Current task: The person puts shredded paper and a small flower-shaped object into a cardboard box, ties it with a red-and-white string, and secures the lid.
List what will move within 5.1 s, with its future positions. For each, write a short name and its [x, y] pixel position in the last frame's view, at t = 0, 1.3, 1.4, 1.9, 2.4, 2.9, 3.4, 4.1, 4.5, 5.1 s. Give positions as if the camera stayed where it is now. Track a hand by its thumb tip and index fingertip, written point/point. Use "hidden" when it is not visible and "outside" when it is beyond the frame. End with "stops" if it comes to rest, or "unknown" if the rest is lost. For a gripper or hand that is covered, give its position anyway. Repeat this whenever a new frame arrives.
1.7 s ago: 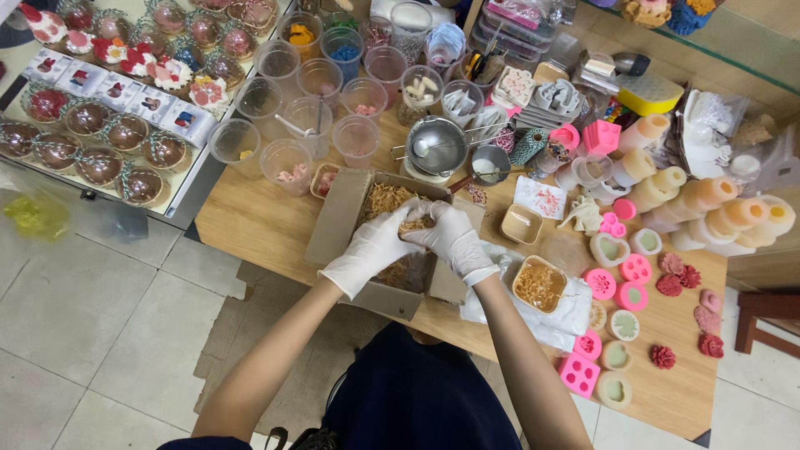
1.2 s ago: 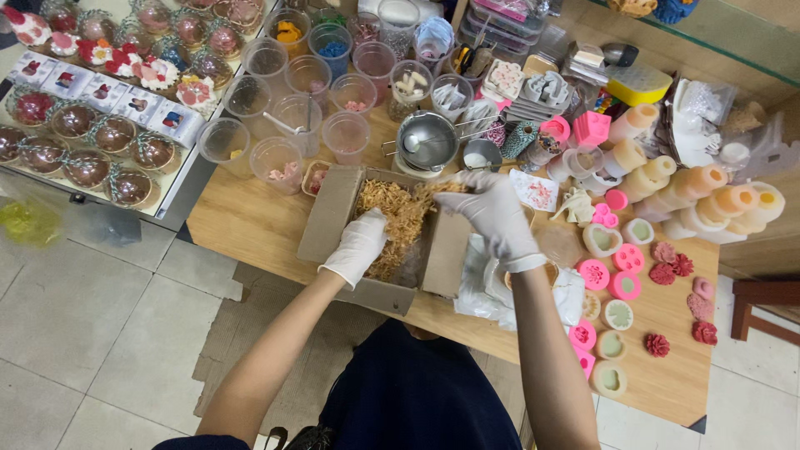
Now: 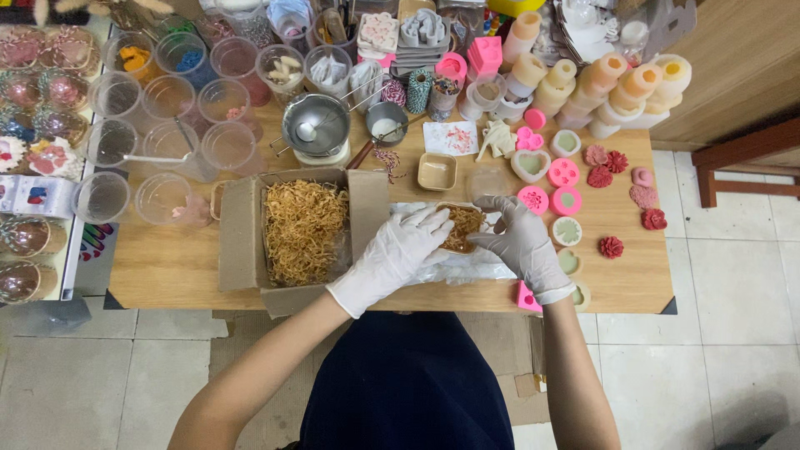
red wax flower: [599, 176] [599, 176] [599, 176] [599, 176] [599, 176] [599, 176] [599, 176] [601, 175] [467, 223] [451, 226]
left hand: [444, 256]/[444, 227] [465, 265]/[458, 221] [456, 262]/[447, 225] [458, 266]/[444, 239] [514, 283]/[499, 249] [567, 347]/[573, 330] [556, 247]/[540, 216] [452, 228]/[438, 201] [432, 257]/[427, 228] [431, 265]/[432, 235]
right hand: [473, 240]/[478, 206] [473, 237]/[476, 217] [485, 234]/[486, 215] [463, 235]/[464, 220] [506, 209]/[512, 191] [579, 224]/[569, 205] [593, 186]/[634, 170] [588, 182]/[631, 160] [469, 240]/[488, 200] [456, 246]/[452, 214]

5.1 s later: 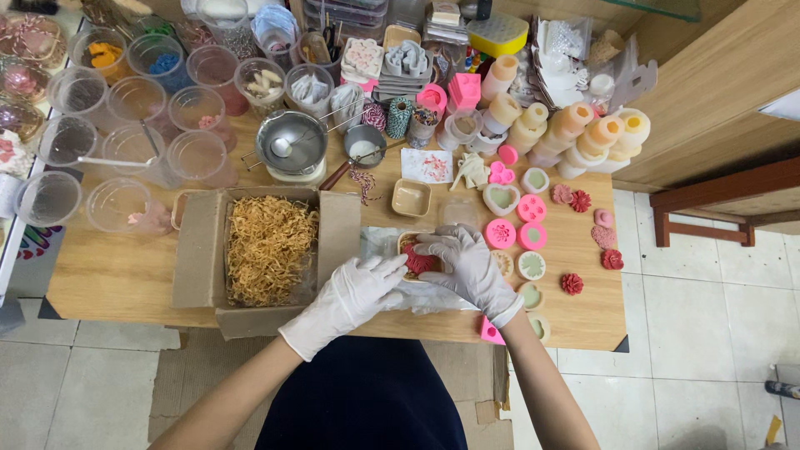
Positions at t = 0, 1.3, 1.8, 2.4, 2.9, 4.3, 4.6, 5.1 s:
left hand: [397, 301]/[400, 270] [420, 256]/[416, 222] [419, 254]/[413, 219] [425, 285]/[422, 290] [422, 305]/[412, 297] [402, 292]/[398, 282] stops
right hand: [423, 281]/[420, 249] [455, 122]/[461, 115] [467, 101]/[469, 100] [433, 298]/[444, 273] [434, 308]/[435, 296] [442, 247]/[451, 242] [456, 243]/[460, 232] [449, 243]/[457, 238]

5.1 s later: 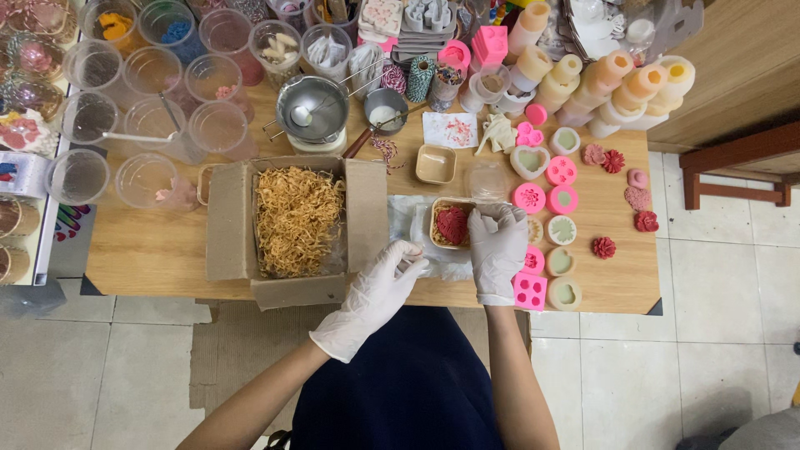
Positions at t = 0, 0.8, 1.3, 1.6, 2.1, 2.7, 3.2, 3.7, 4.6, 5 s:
cream dried bunny-tail sprig: hidden hidden hidden [264, 30] [391, 80] [446, 138] [444, 161] [448, 172] [466, 183] [464, 183]
left hand: [423, 267]/[417, 256] [272, 96]/[266, 90] [266, 49]/[262, 48] [259, 21]/[255, 23] [361, 92]/[365, 85] [263, 23]/[269, 19] [280, 49]/[281, 40] [277, 42]/[266, 32] [276, 40]/[280, 33] [264, 15]/[264, 15]
right hand: [474, 215]/[483, 209] [478, 206]/[486, 191] [478, 209]/[486, 189] unknown

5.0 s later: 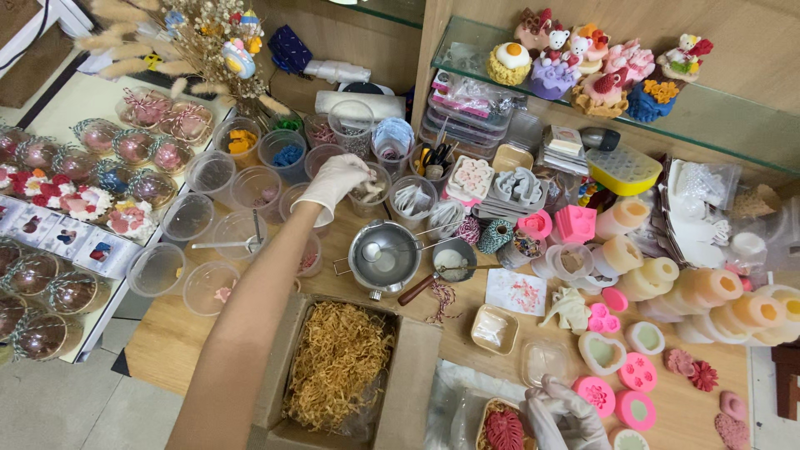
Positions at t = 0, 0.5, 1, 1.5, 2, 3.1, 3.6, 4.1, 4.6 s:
cream dried bunny-tail sprig: [534, 379] [538, 383] outside outside outside hidden hidden outside outside
small dried flower sprig: hidden [358, 173] [437, 339] outside outside outside outside outside hidden
left hand: [368, 176]/[368, 174] [360, 161]/[359, 162] [417, 342]/[436, 336] outside outside outside outside outside outside
right hand: [552, 398]/[557, 384] [552, 425]/[557, 405] outside outside outside outside outside outside outside

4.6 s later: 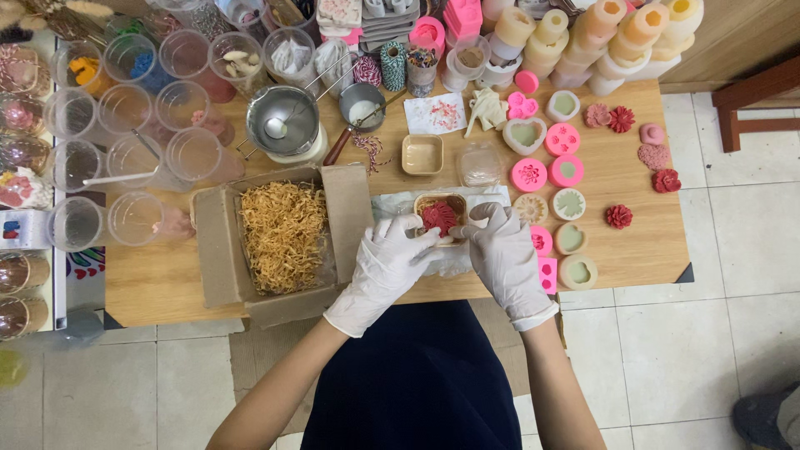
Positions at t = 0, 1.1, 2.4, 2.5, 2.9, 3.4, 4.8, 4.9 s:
clear plastic lid: [481, 165] [480, 165] [424, 233] [428, 232] [429, 224] [431, 221] [446, 229] [446, 229]
cream dried bunny-tail sprig: [446, 239] [441, 238] hidden hidden hidden hidden [419, 239] [421, 240]
small dried flower sprig: hidden [424, 231] hidden hidden hidden hidden [407, 234] hidden
left hand: [437, 257]/[437, 234] [428, 255]/[402, 217] [411, 222]/[420, 214] [414, 222]/[420, 214] [426, 216]/[427, 208] [423, 190]/[425, 201] [432, 265]/[411, 213] [433, 264]/[413, 222]
right hand: [473, 239]/[455, 228] [470, 154]/[501, 139] [444, 262]/[434, 198] [443, 259]/[436, 195] [446, 252]/[440, 186] [448, 250]/[447, 185] [446, 231]/[462, 208] [441, 223]/[459, 208]

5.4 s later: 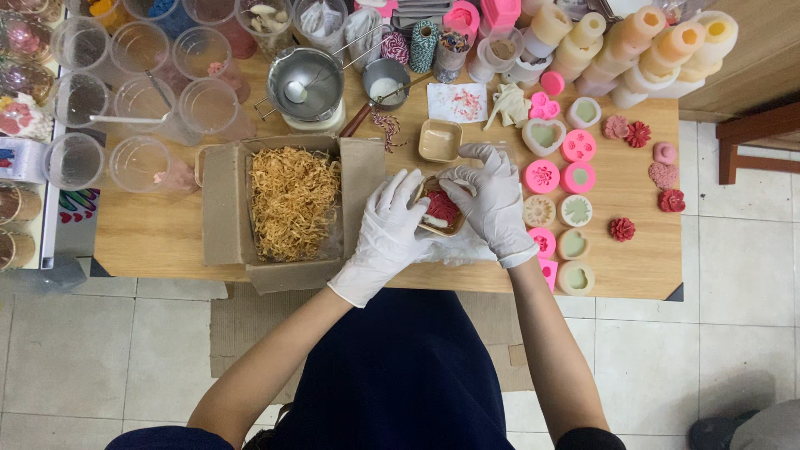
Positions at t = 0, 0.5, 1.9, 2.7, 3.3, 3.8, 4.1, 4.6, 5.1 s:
clear plastic lid: [511, 200] [511, 200] [511, 200] [529, 218] [526, 227] [454, 212] [449, 210] stops
left hand: [433, 236]/[424, 201] [433, 233]/[429, 206] [423, 209]/[424, 209] [434, 211]/[434, 182] [419, 206]/[424, 200] [419, 207]/[425, 206] [425, 210]/[430, 211] [434, 181]/[434, 194] [433, 182]/[432, 187]
right hand: [446, 185]/[447, 175] [443, 196]/[437, 181] [450, 247]/[449, 224] [486, 245]/[505, 185] [475, 251]/[503, 183] [440, 238]/[460, 180] [440, 237]/[458, 181] [441, 240]/[456, 183] [444, 247]/[469, 174]

